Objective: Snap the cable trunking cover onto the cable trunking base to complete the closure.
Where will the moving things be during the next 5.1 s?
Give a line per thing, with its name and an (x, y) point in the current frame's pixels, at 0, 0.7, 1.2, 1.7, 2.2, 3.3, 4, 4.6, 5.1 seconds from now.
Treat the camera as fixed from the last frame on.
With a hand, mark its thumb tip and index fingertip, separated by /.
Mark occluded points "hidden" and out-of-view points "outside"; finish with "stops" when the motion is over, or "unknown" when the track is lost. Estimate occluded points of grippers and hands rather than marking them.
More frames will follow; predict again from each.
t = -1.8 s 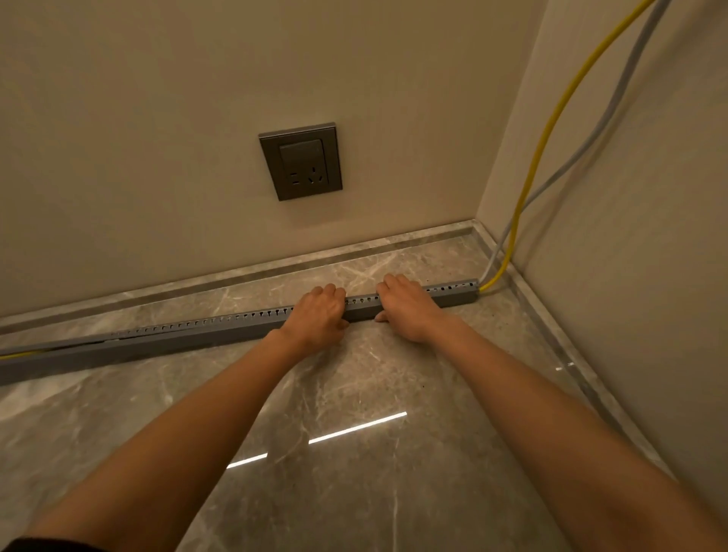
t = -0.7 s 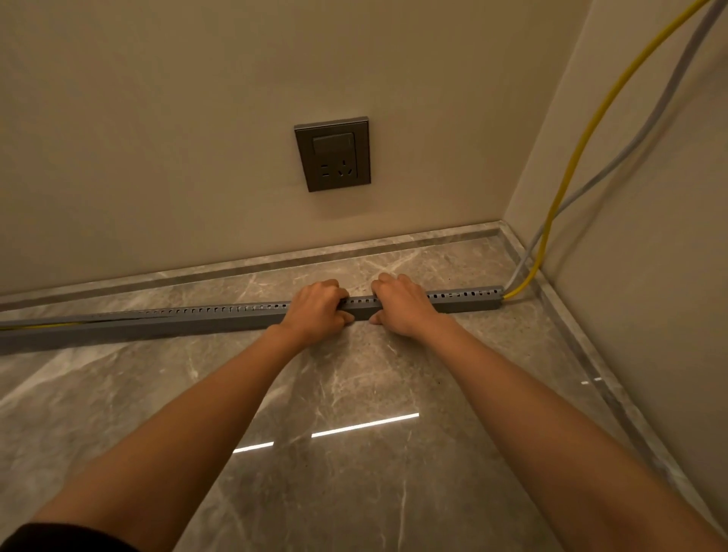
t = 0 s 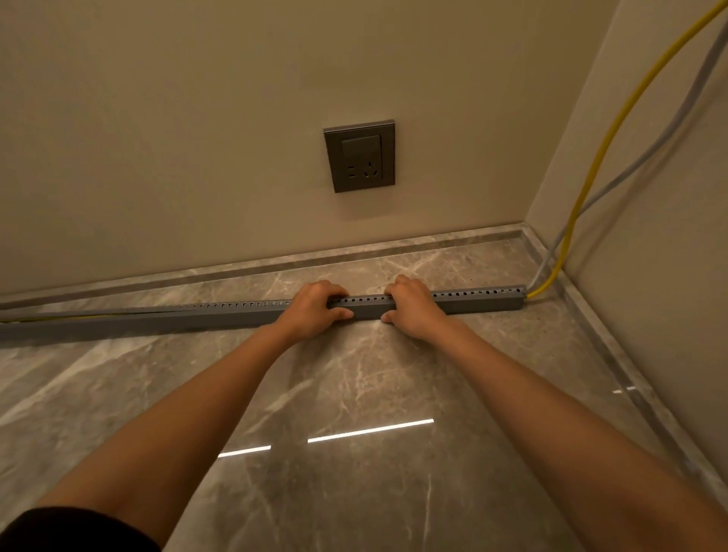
grey slotted cable trunking with cover: (222, 315) (211, 317) (213, 318) (212, 319) (206, 319) (234, 316) (185, 323) (176, 325) (192, 321)
left hand: (350, 310)/(347, 295) (279, 317)/(280, 303) (279, 317)/(276, 308) (236, 321)/(242, 309) (203, 322)/(204, 307) (206, 328)/(204, 307) (128, 332)/(139, 316) (127, 328)/(137, 314) (164, 325)/(173, 307)
right hand: (379, 311)/(385, 294) (300, 321)/(311, 303) (300, 322)/(311, 307) (268, 324)/(279, 305) (216, 326)/(234, 307) (221, 323)/(228, 301) (154, 332)/(171, 309) (173, 332)/(189, 308) (180, 326)/(196, 306)

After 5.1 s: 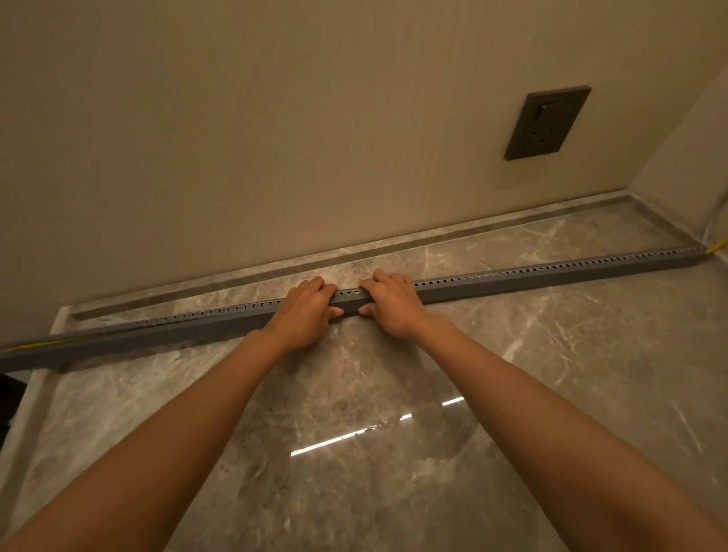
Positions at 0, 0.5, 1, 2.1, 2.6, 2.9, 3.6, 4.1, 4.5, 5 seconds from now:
grey slotted cable trunking with cover: (364, 299) (374, 300) (376, 302) (377, 302) (371, 305) (370, 304) (370, 306) (362, 308) (359, 309) (352, 310)
left hand: (339, 305)/(335, 288) (322, 308)/(310, 294) (323, 308)/(312, 296) (242, 329)/(241, 316) (242, 326)/(235, 321) (243, 328)/(237, 321) (173, 339)/(171, 323) (175, 335)/(172, 326) (102, 354)/(97, 336) (105, 352)/(102, 340)
right hand: (358, 305)/(360, 285) (345, 307)/(355, 291) (347, 309)/(358, 295) (262, 322)/(275, 312) (257, 325)/(267, 305) (257, 325)/(267, 305) (180, 341)/(195, 320) (186, 340)/(199, 320) (158, 348)/(185, 326) (118, 353)/(134, 334)

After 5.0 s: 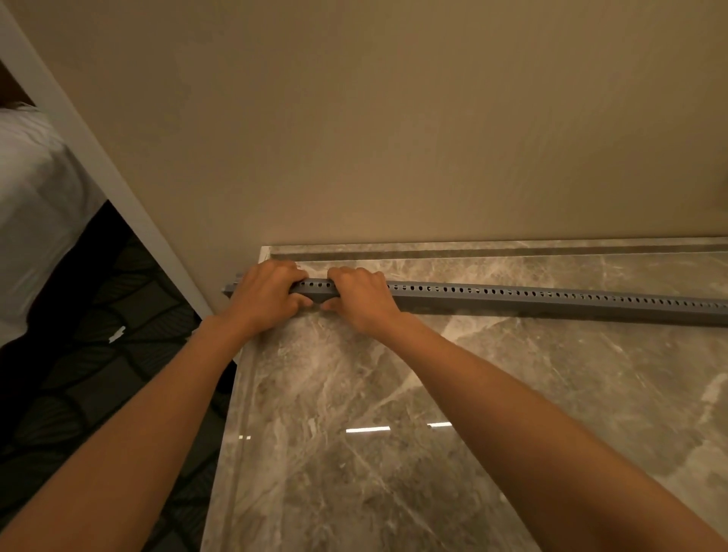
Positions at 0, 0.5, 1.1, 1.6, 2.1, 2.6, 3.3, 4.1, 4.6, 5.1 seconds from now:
grey slotted cable trunking with cover: (574, 304) (574, 302) (563, 302) (549, 299) (559, 297) (571, 299) (572, 298) (613, 288) (594, 264) (593, 255)
left hand: (311, 294)/(304, 283) (262, 295)/(258, 276) (256, 293)/(251, 279) (258, 287)/(259, 277) (265, 294)/(261, 270) (327, 280)/(328, 276) (588, 307)/(575, 292) (690, 287)/(672, 281) (661, 265)/(659, 251) (658, 257)/(648, 250)
right hand: (321, 298)/(331, 284) (319, 299)/(334, 286) (319, 298)/(331, 286) (277, 290)/(289, 279) (300, 293)/(301, 277) (458, 292)/(458, 278) (678, 311)/(673, 294) outside outside outside

